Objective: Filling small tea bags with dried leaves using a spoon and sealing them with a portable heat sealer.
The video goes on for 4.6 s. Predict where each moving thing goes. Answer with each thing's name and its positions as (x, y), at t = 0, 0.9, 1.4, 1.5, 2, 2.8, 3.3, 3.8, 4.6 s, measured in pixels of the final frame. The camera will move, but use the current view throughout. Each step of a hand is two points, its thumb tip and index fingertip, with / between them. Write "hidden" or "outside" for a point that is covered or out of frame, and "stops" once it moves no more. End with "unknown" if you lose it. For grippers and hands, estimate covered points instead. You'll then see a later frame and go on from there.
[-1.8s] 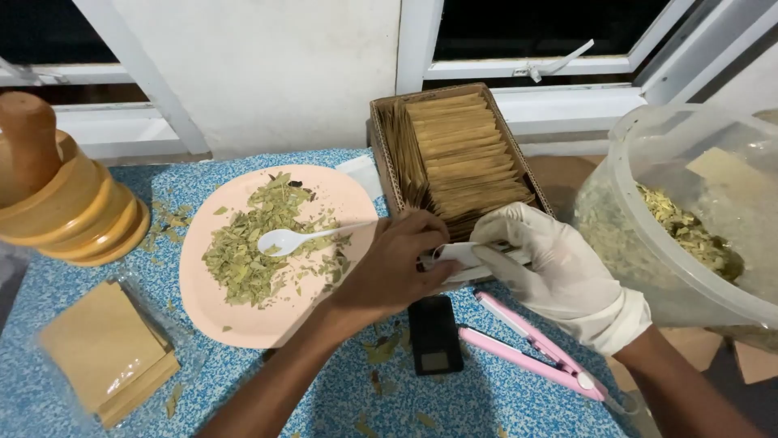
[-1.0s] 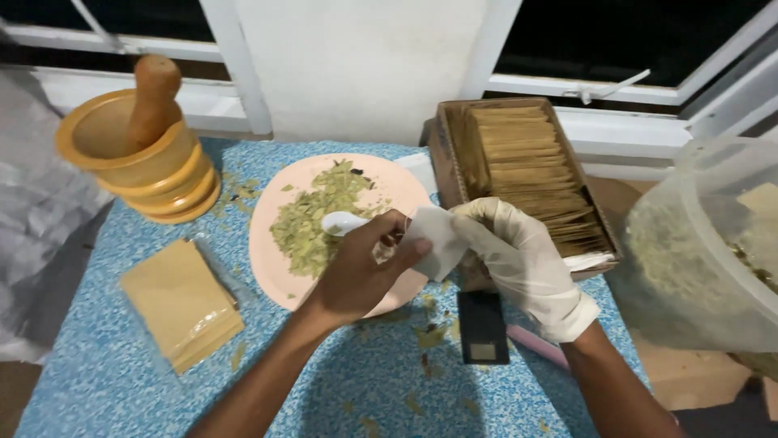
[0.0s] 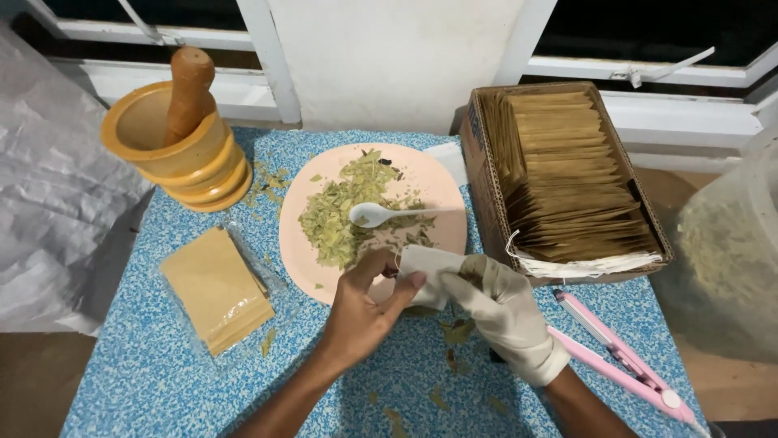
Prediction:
small white tea bag: (429, 275) (426, 287) (429, 288) (424, 285) (436, 287) (443, 304) (450, 294) (442, 302) (437, 301)
left hand: (416, 279)/(412, 275) (413, 275)/(401, 277) (414, 283)/(402, 280) (412, 274)/(396, 270) (419, 279)/(409, 276) (400, 264)/(404, 261) (386, 252)/(389, 247) (424, 292)/(423, 275) (417, 287)/(420, 282)
right hand: (445, 281)/(454, 292) (437, 282)/(439, 282) (439, 281)/(439, 288) (437, 284)/(439, 291) (426, 290)/(426, 283) (442, 282)/(434, 285) (456, 280)/(447, 266) (450, 309)/(434, 283) (434, 295)/(432, 280)

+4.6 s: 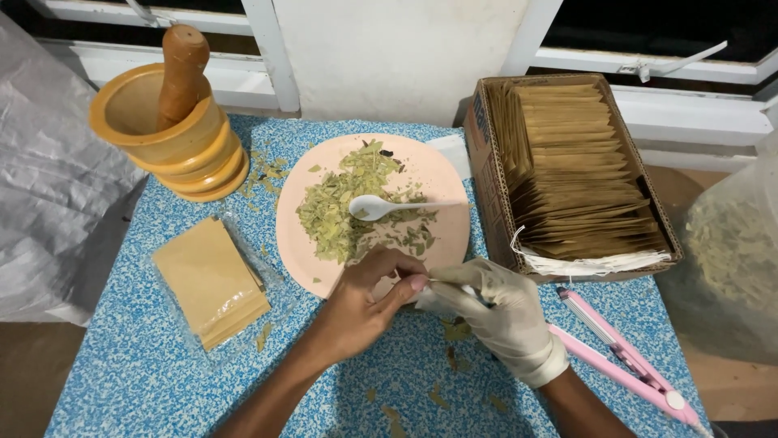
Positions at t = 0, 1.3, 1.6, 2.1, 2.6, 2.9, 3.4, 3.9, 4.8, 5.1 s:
small white tea bag: (439, 298) (454, 301) (456, 296) (452, 294) (441, 293) (432, 290) (431, 277) (425, 282) (430, 297) (434, 296)
left hand: (419, 284)/(422, 279) (437, 297)/(439, 287) (431, 299)/(437, 289) (410, 261)/(407, 231) (427, 289)/(426, 275) (422, 287)/(420, 270) (420, 278)/(414, 261) (417, 279)/(410, 264) (420, 286)/(427, 279) (425, 289)/(427, 282)
right hand: (436, 292)/(434, 277) (454, 281)/(451, 268) (460, 275)/(457, 261) (452, 282)/(457, 265) (466, 292)/(443, 275) (442, 285)/(439, 262) (448, 278)/(447, 253) (445, 281)/(448, 258) (439, 298)/(438, 277) (448, 284)/(442, 274)

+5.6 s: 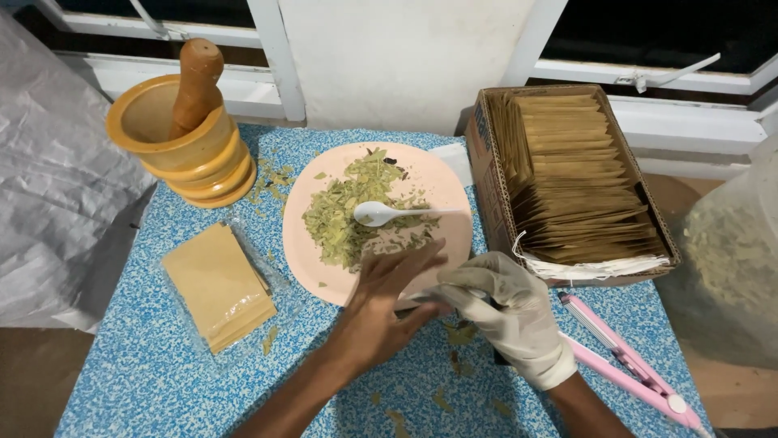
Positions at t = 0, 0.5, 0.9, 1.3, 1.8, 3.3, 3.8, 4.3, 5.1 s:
small white tea bag: (429, 297) (439, 294) (442, 295) (444, 296) (451, 290) (446, 277) (435, 278) (442, 279) (438, 292)
pink portable heat sealer: (624, 366) (624, 366) (624, 366) (624, 366) (624, 366) (623, 314) (483, 274) (473, 288) (476, 286)
left hand: (444, 311)/(436, 241) (434, 295)/(443, 291) (432, 294)/(440, 287) (432, 296)/(433, 289) (430, 293)/(429, 279) (423, 282)/(419, 271) (421, 281)/(416, 269) (424, 289)/(420, 273) (426, 293)/(423, 278)
right hand: (448, 293)/(445, 279) (451, 289)/(446, 277) (452, 286)/(449, 279) (452, 286)/(447, 279) (481, 317)/(492, 267) (596, 326)/(614, 267) (520, 241)/(466, 218) (453, 311)/(465, 251) (450, 305)/(476, 273)

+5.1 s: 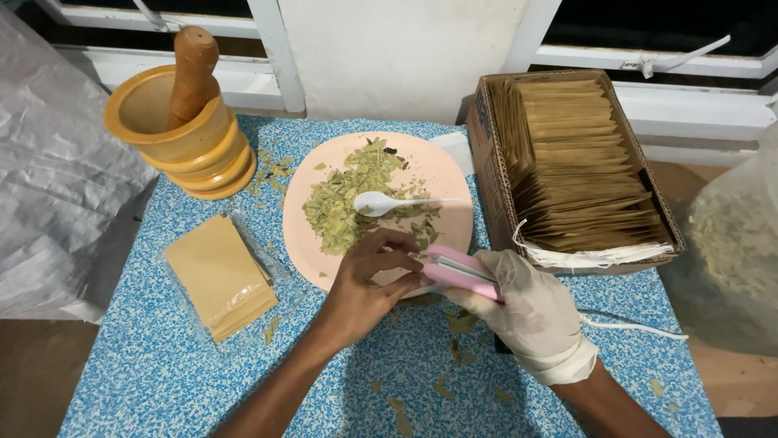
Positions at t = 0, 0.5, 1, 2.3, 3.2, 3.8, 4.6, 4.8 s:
right hand: (450, 295)/(477, 264) (453, 296)/(483, 263) (456, 294)/(487, 272) stops

